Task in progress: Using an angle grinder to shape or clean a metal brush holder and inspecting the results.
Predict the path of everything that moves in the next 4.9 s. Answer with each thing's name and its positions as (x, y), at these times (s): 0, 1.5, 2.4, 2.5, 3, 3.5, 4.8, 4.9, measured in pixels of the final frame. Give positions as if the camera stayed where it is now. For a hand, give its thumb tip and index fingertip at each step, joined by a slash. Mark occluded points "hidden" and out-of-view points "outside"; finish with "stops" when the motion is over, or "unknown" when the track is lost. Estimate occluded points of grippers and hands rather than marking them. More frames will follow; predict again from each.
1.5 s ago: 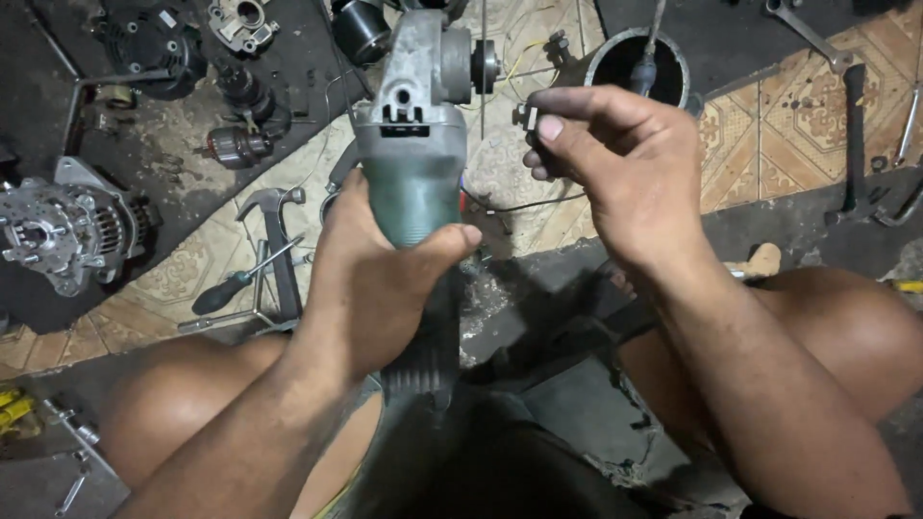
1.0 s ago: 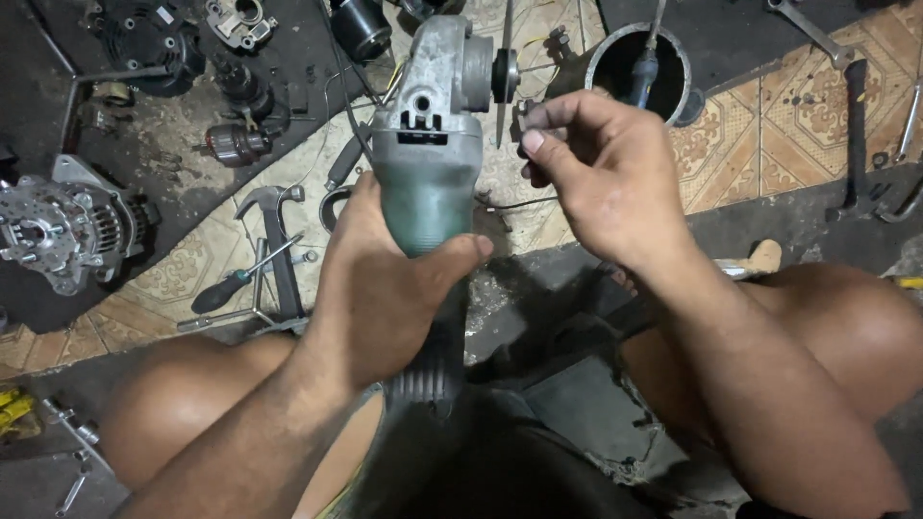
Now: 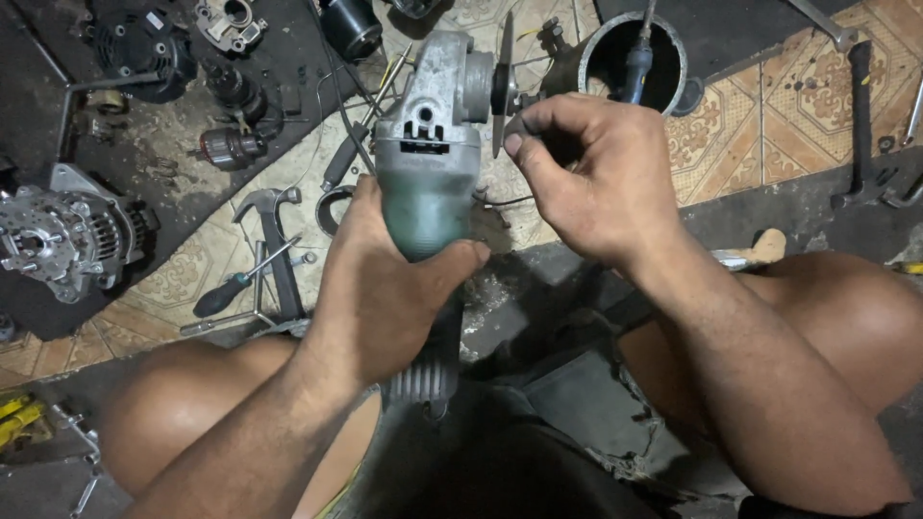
green angle grinder: (425, 212) (405, 189) (422, 200) (424, 199) (426, 200) (427, 200) (402, 184) (402, 185)
small metal brush piece: (512, 130) (514, 109) (502, 114) (505, 112) (507, 117) (497, 123) (526, 88) (532, 97)
left hand: (473, 251)/(441, 192) (453, 227)/(443, 180) (471, 238)/(439, 176) (472, 238)/(442, 180) (475, 238)/(449, 183) (465, 215)/(440, 196) (452, 216)/(440, 176) (453, 216)/(440, 172)
right hand: (526, 144)/(513, 144) (532, 124)/(527, 101) (513, 129)/(508, 104) (515, 127)/(510, 103) (513, 130)/(509, 107) (512, 136)/(515, 105) (534, 117)/(531, 62) (531, 120)/(525, 67)

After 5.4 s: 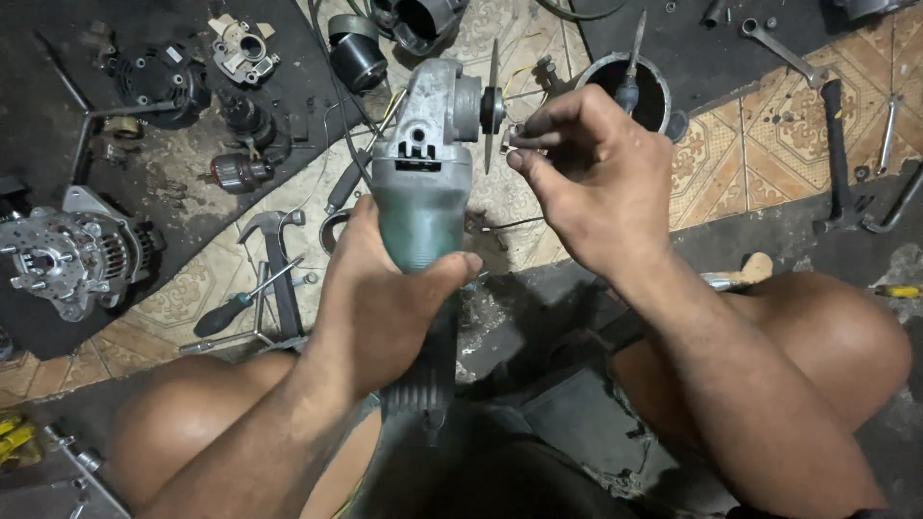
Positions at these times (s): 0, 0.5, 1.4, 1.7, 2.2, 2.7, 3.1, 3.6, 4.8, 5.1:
green angle grinder: (421, 228) (423, 231) (426, 236) (429, 234) (410, 219) (429, 221) (423, 228) (425, 232) (373, 189) (387, 212)
small metal brush piece: (509, 140) (502, 155) (503, 161) (500, 159) (509, 161) (513, 147) (496, 155) (494, 157) (527, 146) (514, 145)
left hand: (467, 263)/(439, 208) (473, 268)/(444, 208) (471, 274)/(441, 207) (473, 263)/(451, 217) (457, 245)/(443, 203) (466, 257)/(447, 208) (470, 262)/(441, 212) (473, 264)/(444, 203) (408, 223)/(406, 214) (432, 240)/(418, 201)
right hand: (517, 157)/(532, 132) (522, 161)/(521, 146) (523, 169)/(525, 159) (522, 169)/(531, 159) (522, 172)/(542, 140) (513, 158)/(513, 141) (513, 165)/(506, 146) (510, 165)/(504, 148) (530, 156)/(527, 123) (527, 150)/(522, 128)

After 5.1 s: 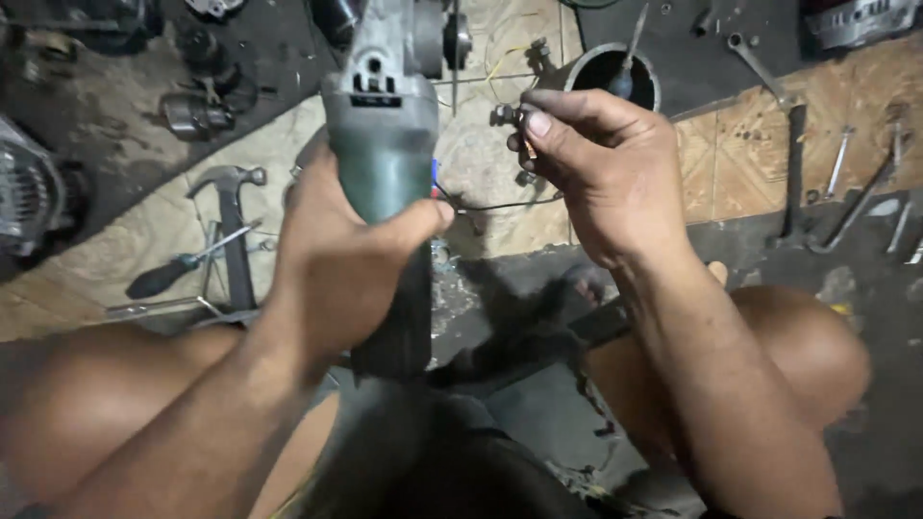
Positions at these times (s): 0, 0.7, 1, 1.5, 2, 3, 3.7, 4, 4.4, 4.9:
green angle grinder: (384, 173) (413, 201) (414, 203) (409, 200) (409, 199) (363, 158) (200, 139) (233, 159) (291, 155) (345, 178)
small metal brush piece: (525, 121) (509, 147) (511, 146) (502, 151) (502, 150) hidden hidden hidden (486, 131) (518, 157)
left hand: (431, 210)/(418, 166) (463, 245)/(438, 181) (464, 249)/(436, 186) (460, 243)/(439, 186) (460, 238)/(427, 186) (414, 201)/(396, 149) (265, 173)/(245, 131) (283, 182)/(262, 135) (338, 184)/(337, 154) (399, 212)/(379, 168)
right hand: (538, 128)/(535, 104) (511, 137)/(519, 114) (512, 138)/(519, 120) (506, 143)/(511, 124) (506, 140)/(510, 121) (584, 91)/(600, 77) (446, 100)/(440, 90) (446, 105)/(445, 97) (490, 146)/(480, 108) (529, 178)/(534, 134)

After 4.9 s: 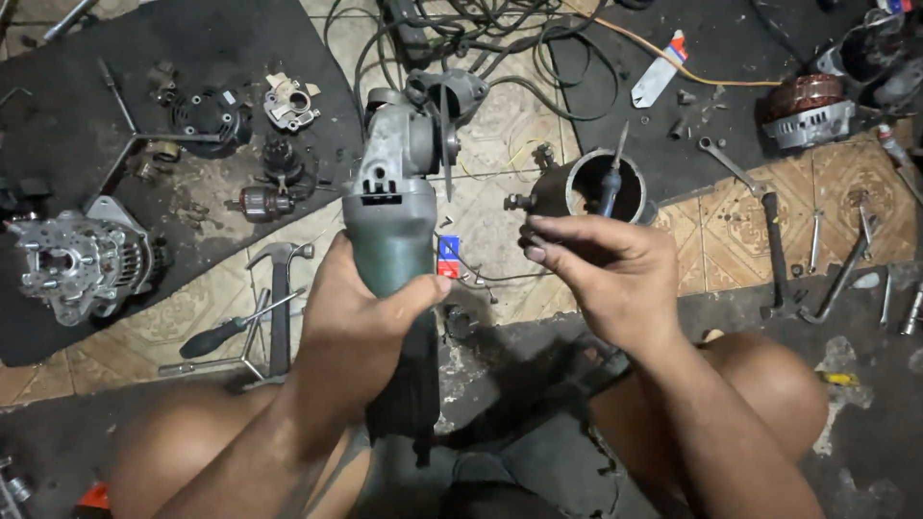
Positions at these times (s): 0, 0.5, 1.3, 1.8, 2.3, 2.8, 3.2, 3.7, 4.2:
green angle grinder: (392, 257) (409, 258) (424, 268) (428, 270) (437, 275) (435, 276) (435, 277) (437, 274) (423, 275)
small metal brush piece: (529, 236) (530, 233) (525, 204) (516, 202) (509, 210) (506, 212) (507, 212) (506, 215) (503, 219)
left hand: (435, 283)/(418, 248) (449, 285)/(437, 241) (465, 300)/(445, 253) (473, 303)/(446, 252) (482, 310)/(456, 251) (480, 311)/(456, 257) (480, 310)/(455, 257) (480, 304)/(455, 258) (468, 312)/(456, 261)
right hand: (539, 253)/(541, 219) (533, 250)/(533, 235) (535, 222)/(530, 202) (524, 216)/(530, 200) (513, 221)/(517, 204) (510, 222)/(514, 206) (510, 222)/(514, 207) (512, 228)/(524, 213) (511, 231)/(513, 214)

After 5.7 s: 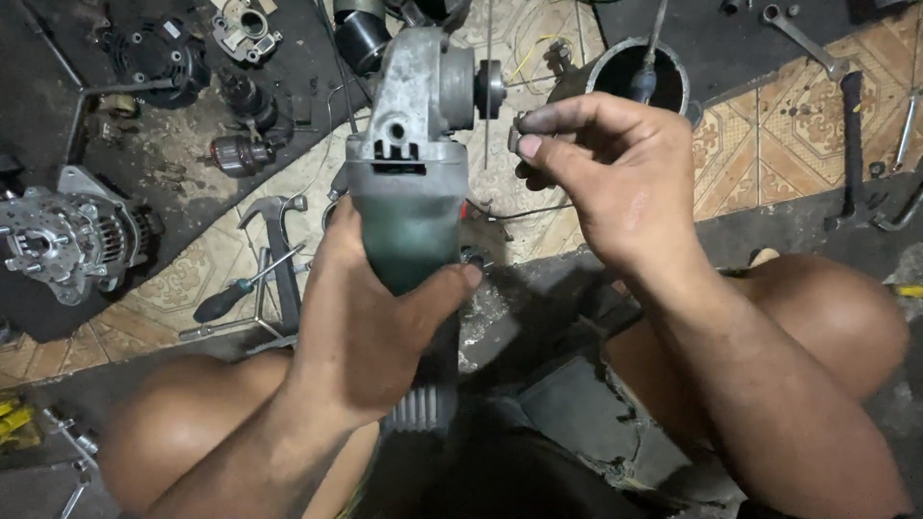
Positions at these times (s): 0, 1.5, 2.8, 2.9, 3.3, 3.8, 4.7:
green angle grinder: (408, 231) (387, 215) (412, 234) stops
small metal brush piece: (516, 138) (513, 154) (499, 143) (498, 143) (495, 145) (492, 147) (490, 152)
left hand: (463, 277)/(448, 216) (435, 243)/(418, 183) (468, 274)/(435, 213) (467, 274)/(436, 214) (465, 274)/(435, 214) (468, 269)/(436, 207) (465, 265)/(434, 208)
right hand: (529, 149)/(529, 130) (510, 182)/(511, 139) (503, 169)/(511, 127) (501, 168)/(509, 129) (498, 169)/(508, 133) (496, 174)/(506, 136) (497, 175)/(503, 138)

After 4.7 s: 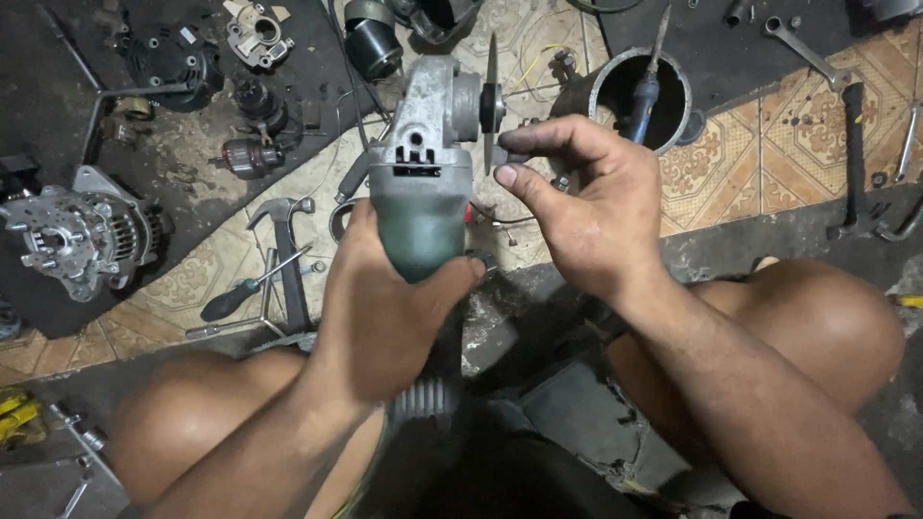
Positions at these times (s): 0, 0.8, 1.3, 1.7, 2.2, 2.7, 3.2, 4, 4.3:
green angle grinder: (420, 234) (421, 236) (421, 227) (382, 204) (389, 204) (393, 215) (402, 222) (416, 229) (417, 229)
small metal brush piece: (499, 157) (501, 162) (497, 158) (491, 166) (476, 181) (503, 150) stops
left hand: (473, 266)/(443, 211) (473, 271)/(440, 215) (468, 255)/(432, 211) (430, 224)/(414, 207) (437, 222)/(416, 186) (444, 239)/(425, 207) (455, 255)/(428, 189) (474, 262)/(443, 205) (473, 262)/(445, 204)
right hand: (505, 179)/(511, 144) (506, 183)/(513, 149) (501, 182)/(509, 143) (501, 190)/(511, 160) (482, 198)/(498, 171) (512, 164)/(512, 140) (512, 160)/(517, 135) (505, 157)/(512, 143) (506, 159)/(513, 145)

